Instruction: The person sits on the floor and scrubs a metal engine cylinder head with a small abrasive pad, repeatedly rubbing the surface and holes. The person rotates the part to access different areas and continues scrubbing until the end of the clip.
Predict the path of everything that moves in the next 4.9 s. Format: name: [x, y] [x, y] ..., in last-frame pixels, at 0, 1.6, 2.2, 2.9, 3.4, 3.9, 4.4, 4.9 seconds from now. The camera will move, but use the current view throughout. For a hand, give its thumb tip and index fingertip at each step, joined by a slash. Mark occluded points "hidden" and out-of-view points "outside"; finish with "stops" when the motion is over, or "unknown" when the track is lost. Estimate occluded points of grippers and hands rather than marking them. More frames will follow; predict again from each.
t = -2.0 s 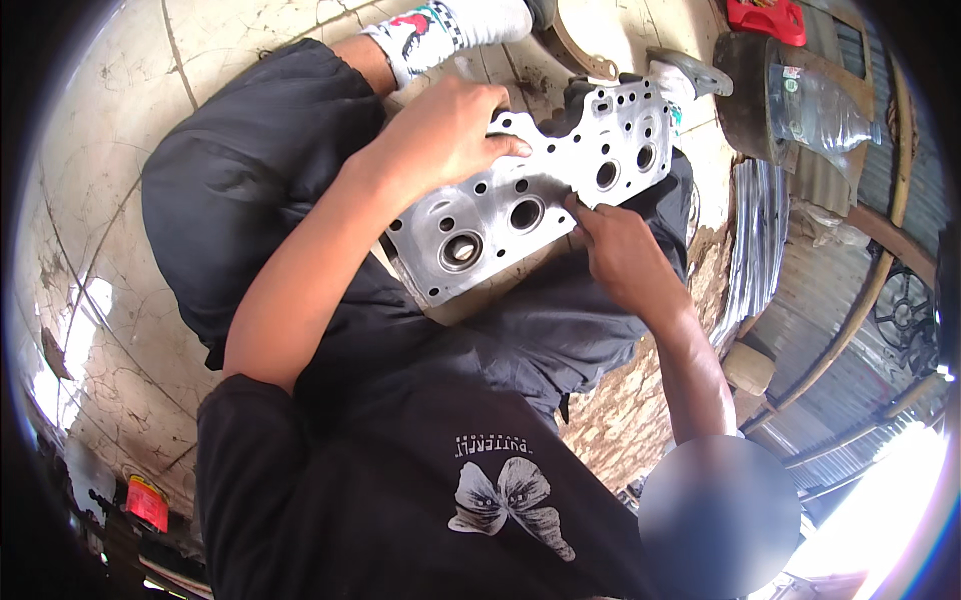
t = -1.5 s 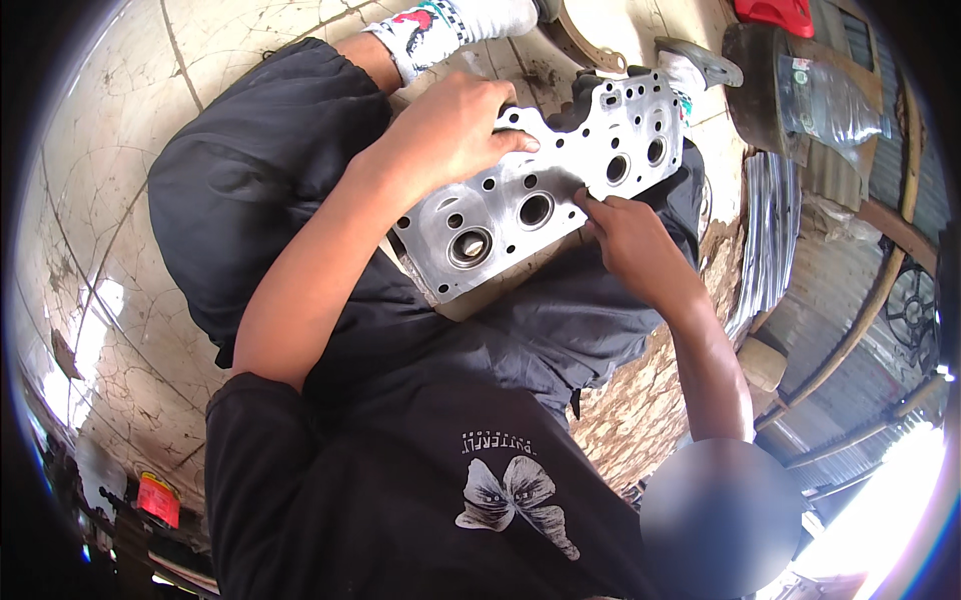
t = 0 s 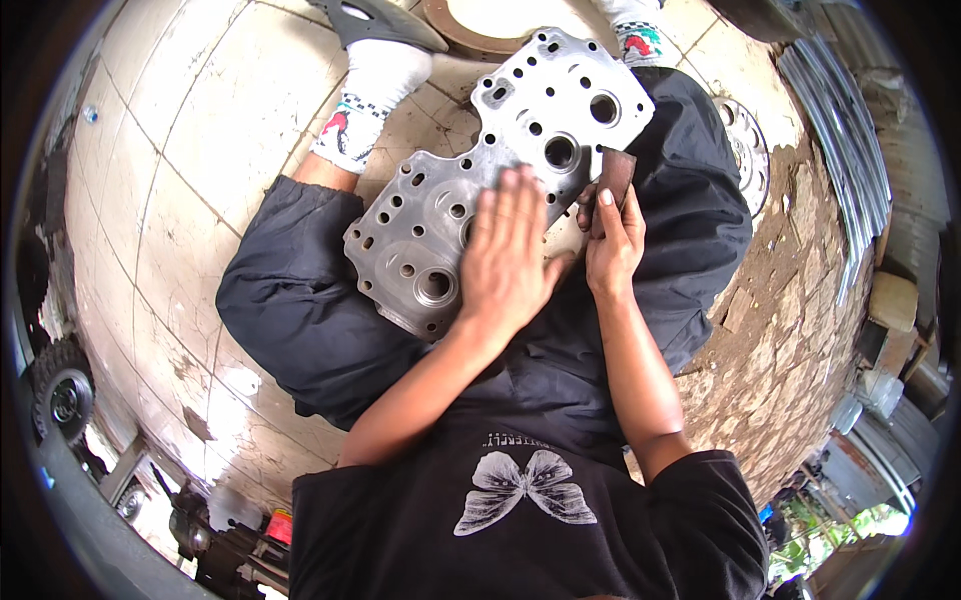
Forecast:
brown abrasive pad: [614, 177] [620, 177] [554, 228] [481, 239] [487, 240] [478, 231] [479, 242] [465, 242]
left hand: [565, 255]/[535, 182] [463, 108]/[427, 58] [489, 250]/[474, 221] [457, 249]/[451, 222] [448, 238]/[456, 208] [456, 240]/[450, 208] [454, 245]/[443, 223] [435, 236]/[426, 215]
right hand: [605, 189]/[596, 173] [619, 187]/[606, 175] [555, 233]/[549, 218] [473, 263]/[477, 203] [495, 216]/[500, 197] [486, 234]/[497, 189] [503, 215]/[512, 175] [481, 243]/[487, 194]

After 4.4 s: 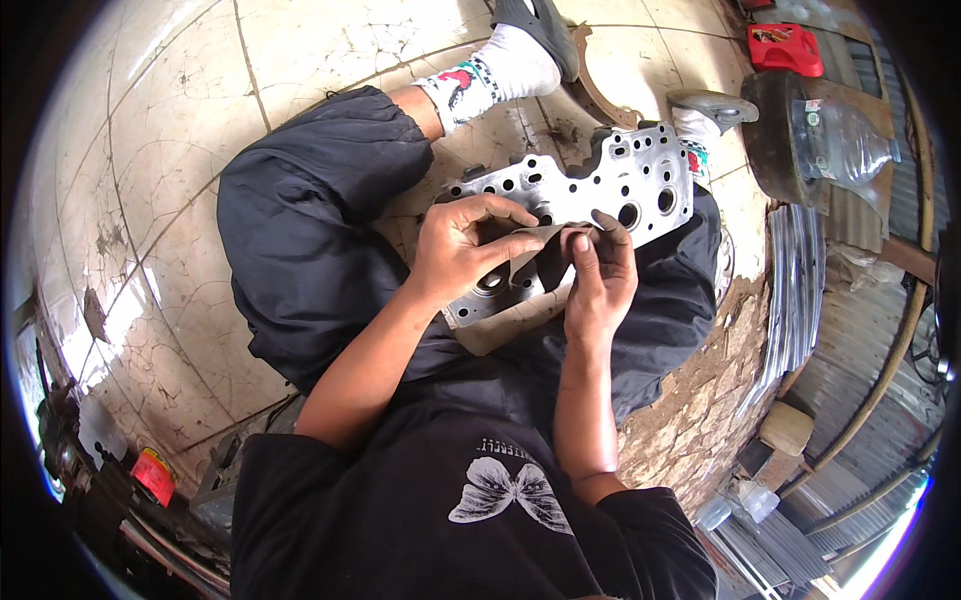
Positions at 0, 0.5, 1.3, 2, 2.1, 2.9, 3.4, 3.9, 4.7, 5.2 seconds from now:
metal engine cylinder head: [571, 206] [571, 206] [568, 211] [581, 137] [582, 123] [583, 148] [592, 168] [592, 168] [592, 168] [587, 126]
brown abrasive pad: [547, 253] [544, 248] [579, 248] [588, 158] [588, 143] [593, 197] [533, 226] [522, 225] [520, 113] [611, 83]
left hand: [528, 246]/[528, 222] [526, 231]/[527, 209] [478, 204]/[447, 167] [511, 98]/[461, 115] [508, 84]/[452, 106] [494, 113]/[461, 103] [513, 196]/[514, 184] [513, 204]/[517, 183] [532, 117]/[501, 94] [509, 142]/[485, 64]
right hand: [577, 241]/[593, 213] [560, 256]/[570, 218] [603, 236]/[604, 227] [611, 153]/[617, 152] [612, 139]/[618, 137] [621, 195]/[621, 186] [551, 202]/[558, 191] [527, 199]/[540, 187] [527, 130]/[515, 64] [617, 98]/[618, 63]

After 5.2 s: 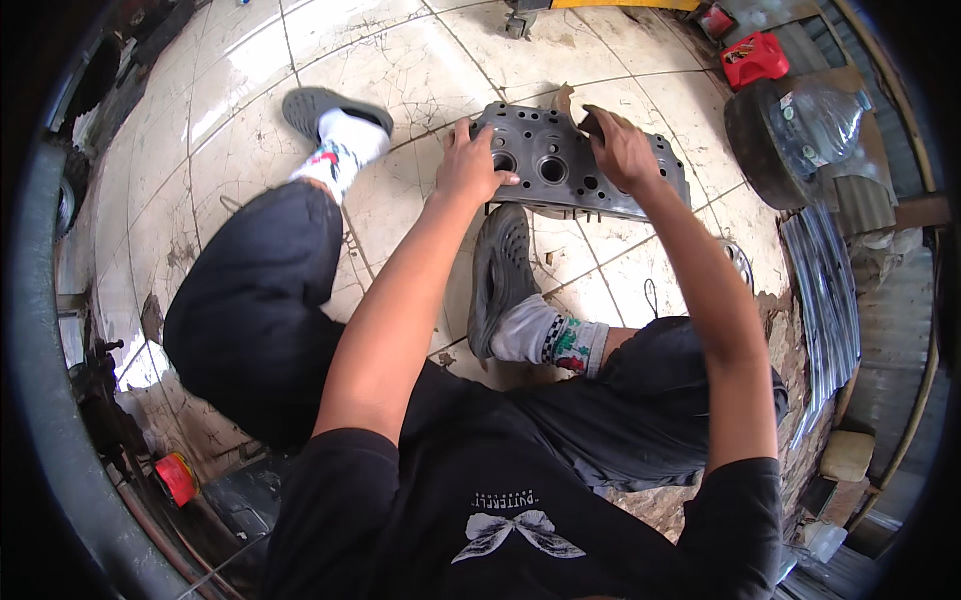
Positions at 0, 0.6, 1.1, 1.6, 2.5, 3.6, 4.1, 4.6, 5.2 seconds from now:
brown abrasive pad: [590, 124] [617, 133] [607, 130] [609, 135] [592, 152] [586, 140] [583, 136] [587, 148] [580, 173]
left hand: [518, 184]/[492, 126] [504, 167]/[488, 117] [488, 138]/[492, 107] [490, 149]/[482, 107] [514, 115]/[505, 129] [535, 148]/[504, 115] [533, 146]/[505, 117] [532, 145]/[505, 117] [506, 123]/[497, 133]
right hand: [597, 135]/[592, 107] [614, 141]/[614, 121] [605, 139]/[613, 123] [609, 144]/[615, 124] [579, 152]/[589, 143] [581, 141]/[578, 127] [575, 139]/[580, 129] [575, 153]/[586, 147] [573, 172]/[576, 162]

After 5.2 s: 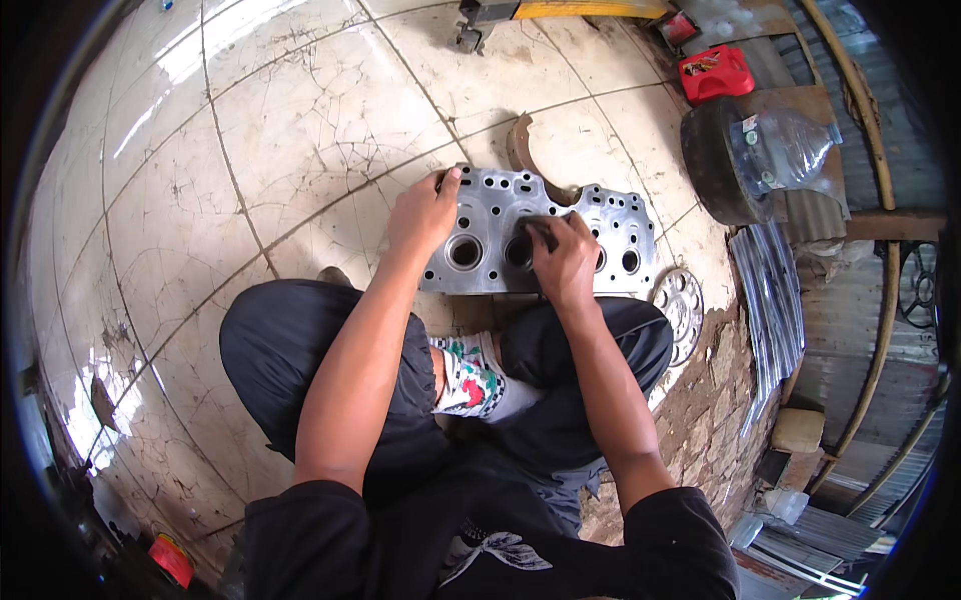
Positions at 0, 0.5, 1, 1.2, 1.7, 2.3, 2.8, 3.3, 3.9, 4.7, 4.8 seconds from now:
brown abrasive pad: [539, 229] [542, 231] [521, 232] [530, 219] [543, 236] [530, 242] [526, 237] [533, 237] [566, 225] [542, 209] [542, 207]
left hand: [455, 173]/[443, 178] [459, 172]/[445, 173] [460, 175]/[441, 173] [460, 174]/[442, 171] [469, 173]/[447, 151] [520, 219]/[515, 212] [519, 222]/[515, 219] [522, 220]/[520, 213] [494, 179]/[487, 177] [479, 163]/[448, 170] [479, 161]/[449, 171]
right hand: [532, 228]/[535, 217] [534, 232]/[540, 222] [518, 229]/[519, 219] [517, 228]/[517, 218] [527, 238]/[533, 227] [533, 227]/[525, 224] [528, 232]/[527, 228] [519, 243]/[527, 232] [548, 226]/[554, 213] [538, 211]/[543, 210] [538, 208]/[542, 206]

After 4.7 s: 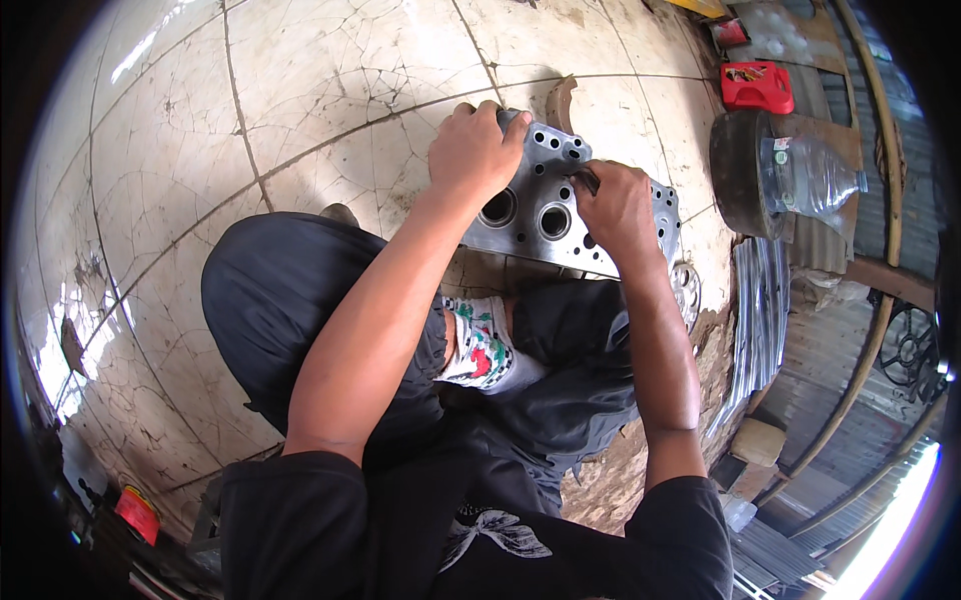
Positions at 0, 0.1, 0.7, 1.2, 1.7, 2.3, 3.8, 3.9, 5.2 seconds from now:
brown abrasive pad: [584, 180] [584, 178] [585, 179] [590, 181] [591, 168] [594, 163] [600, 179] [603, 174] [590, 169]

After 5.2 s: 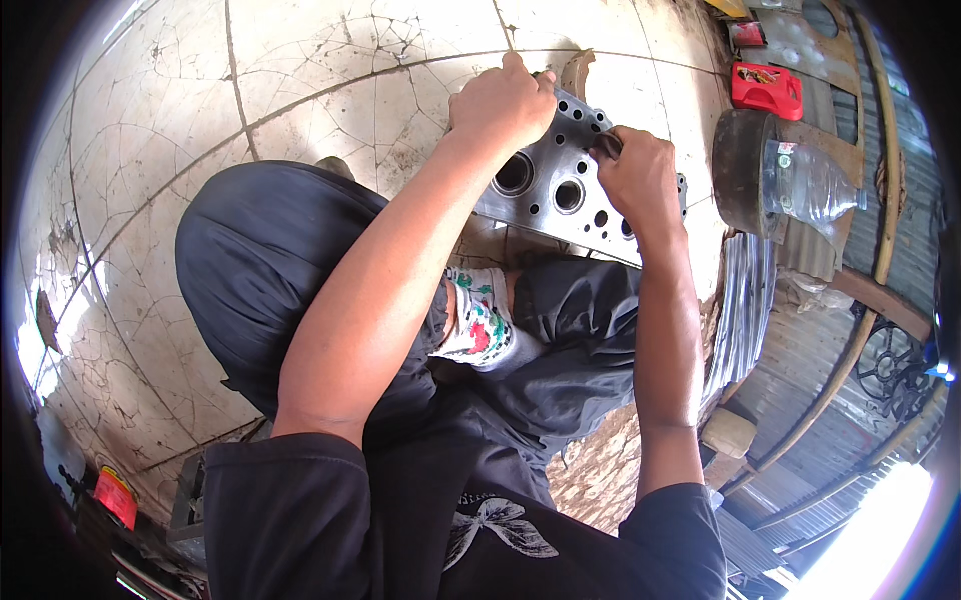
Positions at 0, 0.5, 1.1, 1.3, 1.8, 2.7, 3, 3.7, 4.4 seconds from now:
brown abrasive pad: [607, 145] [610, 148] [607, 145] [600, 152] [648, 201] [601, 179] [587, 198] [576, 155] [505, 159]
left hand: [547, 76]/[504, 78] [547, 72]/[507, 79] [544, 74]/[508, 82] [546, 75]/[510, 84] [588, 146]/[553, 64] [532, 76]/[494, 95] [531, 75]/[495, 94] [529, 71]/[498, 95] [488, 54]/[498, 78]
right hand: [603, 150]/[605, 146] [599, 150]/[602, 143] [589, 147]/[600, 141] [579, 152]/[593, 145] [634, 184]/[634, 182] [598, 168]/[603, 163] [583, 192]/[600, 170] [566, 169]/[580, 139] [505, 170]/[505, 139]

